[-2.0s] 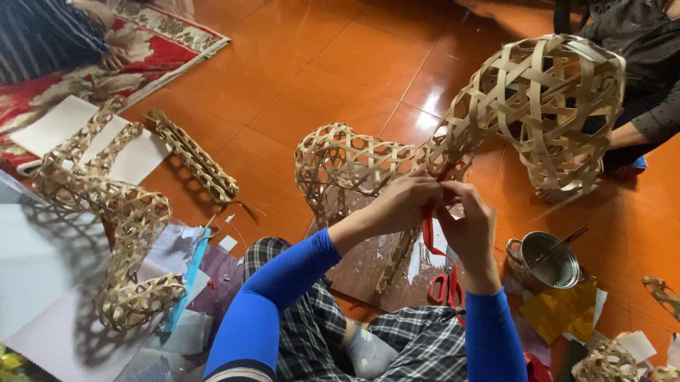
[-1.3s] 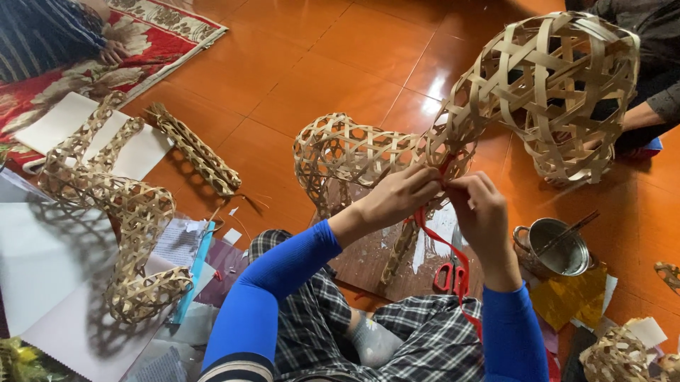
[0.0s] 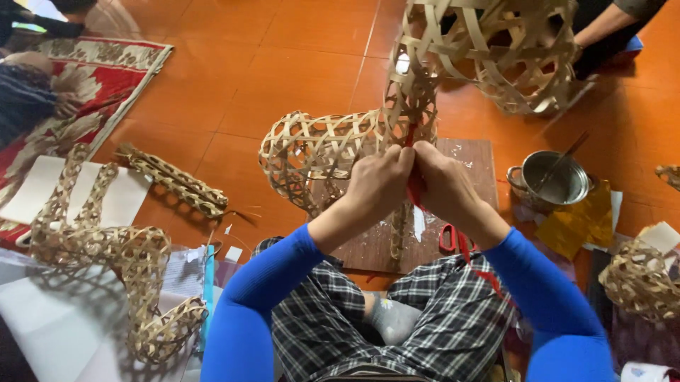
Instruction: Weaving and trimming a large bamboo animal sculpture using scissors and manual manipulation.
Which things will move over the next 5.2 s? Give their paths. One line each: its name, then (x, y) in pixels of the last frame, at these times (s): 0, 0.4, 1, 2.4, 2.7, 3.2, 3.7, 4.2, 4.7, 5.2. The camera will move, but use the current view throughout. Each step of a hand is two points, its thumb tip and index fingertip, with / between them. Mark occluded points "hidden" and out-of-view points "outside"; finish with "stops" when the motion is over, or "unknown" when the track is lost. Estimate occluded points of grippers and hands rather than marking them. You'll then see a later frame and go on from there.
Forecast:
large woven bamboo animal sculpture: (409, 101) (408, 108) (406, 105) (403, 113) (398, 107) (403, 114) (399, 100) stops
red-handled scissors: (454, 233) (454, 233) (454, 233) (454, 233) (454, 233) (454, 233) (454, 233) (443, 228) stops
red plastic ribbon: (416, 191) (418, 196) (401, 170) (425, 218) (408, 167) (399, 214) (405, 238) (403, 247) stops
left hand: (399, 168)/(403, 161) (400, 172)/(404, 169) (396, 168)/(400, 163) (388, 170)/(385, 175) (386, 172)/(387, 177) (413, 182)/(393, 178) (392, 182)/(385, 188) (392, 191)/(389, 192) stops
right hand: (406, 171)/(408, 156) (407, 177)/(409, 178) (406, 174)/(403, 160) (402, 167)/(396, 162) (415, 147)/(416, 141) (385, 217)/(389, 211) (441, 210)/(441, 215) (436, 235)/(447, 227) (443, 237)/(453, 219) (441, 234)/(451, 223)

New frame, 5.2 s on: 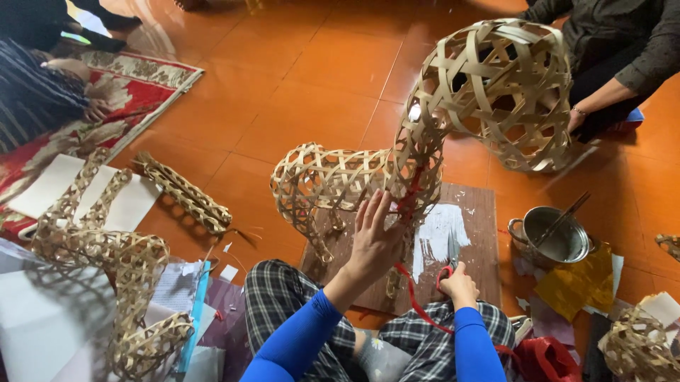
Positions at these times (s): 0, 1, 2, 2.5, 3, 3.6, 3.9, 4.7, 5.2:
large woven bamboo animal sculpture: (421, 141) (419, 146) (415, 150) (420, 149) (423, 160) (422, 161) (424, 161) (422, 172) (414, 192)
red-handled scissors: (449, 267) (452, 271) (451, 272) (461, 275) (476, 270) (457, 209) (452, 207) (478, 279) (458, 293)
red plastic ribbon: (410, 284) (417, 280) (424, 278) (440, 277) (449, 209) (470, 200) (461, 198) outside (441, 342)
left hand: (401, 230)/(401, 226) (401, 231)/(401, 228) (400, 231)/(400, 229) (406, 234)/(402, 234) (410, 239)/(407, 237) (408, 242)/(405, 245) (407, 238)/(406, 240) (362, 332)/(375, 327) (406, 307)/(396, 277)
right hand: (447, 278)/(458, 268) (443, 275)/(455, 275) (443, 279)/(453, 279) (448, 274)/(451, 268) (483, 305)/(455, 284) (461, 264)/(431, 259) (458, 263)/(431, 256) (469, 276)/(458, 275) (455, 295)/(462, 296)

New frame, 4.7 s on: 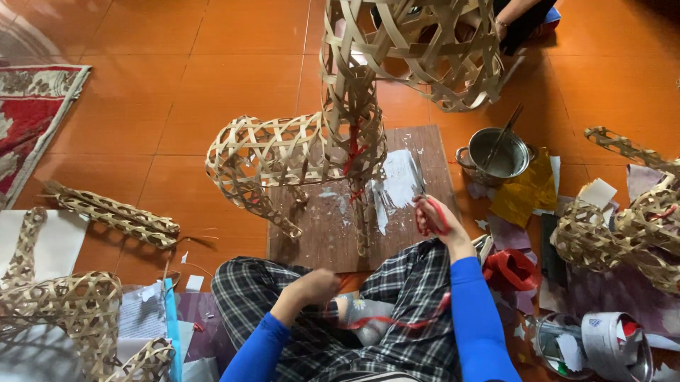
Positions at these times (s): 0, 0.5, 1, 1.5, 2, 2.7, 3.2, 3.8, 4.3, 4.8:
large woven bamboo animal sculpture: (353, 111) (350, 134) (375, 128) (340, 120) (323, 114) (302, 120) (291, 148) stops
red-handled scissors: (425, 202) (416, 216) (408, 213) stops
red plastic ribbon: (393, 322) (399, 274) (399, 274) (399, 274) (399, 274) (399, 274) (399, 274) (399, 274) (403, 268) (356, 289)
left hand: (339, 282)/(350, 273) (372, 246)/(355, 222) (313, 237)/(311, 212) (305, 229)/(295, 204) (293, 194)/(266, 157) (280, 166)/(261, 132) (263, 151)/(264, 133) (256, 219)/(256, 223) (360, 280)/(362, 264) (335, 251)/(334, 253)
right hand: (420, 199)/(411, 201) (415, 219)/(421, 218) (380, 219)/(380, 202) (359, 206)/(359, 212) (366, 161)/(353, 135) (319, 173)/(338, 131) (309, 234)/(311, 216) (375, 283)/(381, 283) (359, 290)/(358, 278) (347, 261)/(335, 256)

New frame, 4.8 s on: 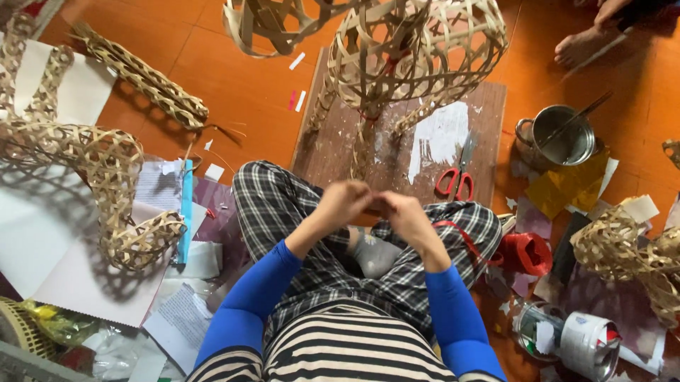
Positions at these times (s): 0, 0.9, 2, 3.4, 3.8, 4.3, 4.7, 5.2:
large woven bamboo animal sculpture: (388, 53) (396, 48) (408, 46) (417, 37) (415, 29) stops
red plastic ribbon: (452, 227) (376, 111) (418, 154) (388, 144) (387, 134) (430, 82) (456, 164) (457, 189)
left hand: (372, 195)/(370, 197) (360, 157)/(355, 125) (362, 103)/(364, 88) (394, 70)/(390, 86) (385, 46)/(393, 74) (382, 58)/(390, 51) (393, 64)/(400, 60) (397, 61)/(406, 55)
right hand: (381, 208)/(372, 200) (384, 121)/(369, 120) (417, 154)/(402, 145) (370, 126)/(366, 132) (404, 122)/(395, 119) (440, 92)/(438, 96) (411, 79)/(410, 77) (403, 84)/(406, 64)

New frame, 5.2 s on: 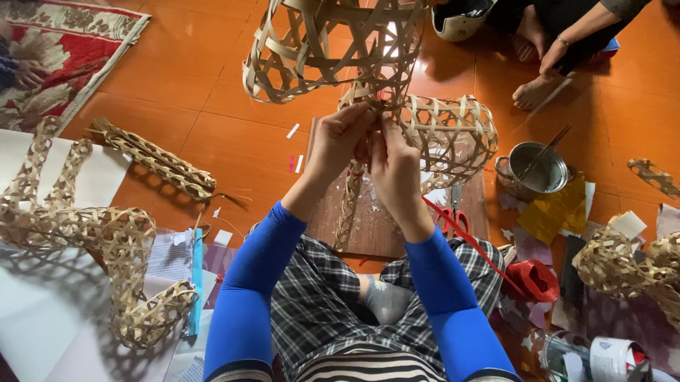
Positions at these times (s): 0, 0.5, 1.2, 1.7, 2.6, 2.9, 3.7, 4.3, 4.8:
large woven bamboo animal sculpture: (374, 90) (374, 91) (373, 92) (377, 91) (380, 93) (380, 94) (382, 103) (377, 104) (372, 101)
red plastic ribbon: (436, 207) (458, 228) (450, 212) (451, 228) (391, 221) (389, 230) (392, 234) (396, 233) (407, 230)
left hand: (369, 113)/(375, 108) (361, 107)/(372, 109) (339, 117)/(345, 113) (378, 123)/(376, 120) (369, 134)/(367, 130) (367, 153)/(363, 141) (371, 150)/(370, 144) (378, 150)/(373, 159) (372, 128)/(378, 140)
right hand: (376, 131)/(376, 115) (379, 136)/(377, 111) (382, 133)/(374, 112) (380, 139)/(381, 108) (388, 131)/(377, 126) (377, 141)/(375, 141) (385, 139)/(378, 132) (411, 131)/(408, 135) (385, 123)/(383, 135)

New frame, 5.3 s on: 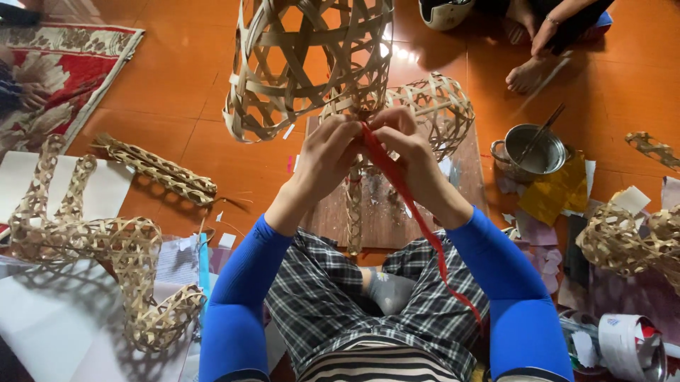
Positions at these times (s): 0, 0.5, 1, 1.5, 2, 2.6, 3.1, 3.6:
large woven bamboo animal sculpture: (359, 95) (354, 98) (339, 104) (343, 101) (350, 107) (381, 109) (395, 105) (394, 111)
red plastic ribbon: (404, 196) (365, 133) (428, 182) (380, 218) (400, 204) (381, 200) (387, 204) (389, 199)
left hand: (360, 135)/(360, 132) (358, 139)/(363, 139) (353, 146)/(348, 136) (350, 144)/(349, 136) (343, 167)/(337, 161) (359, 244)/(353, 221) (353, 208)/(355, 196) (341, 214)/(336, 196)
right hand: (361, 145)/(362, 146) (371, 149)/(357, 132) (360, 147)/(354, 141) (357, 142)/(356, 144) (377, 143)/(384, 139) (347, 260)/(341, 244) (357, 274)/(350, 249) (361, 252)/(347, 251)

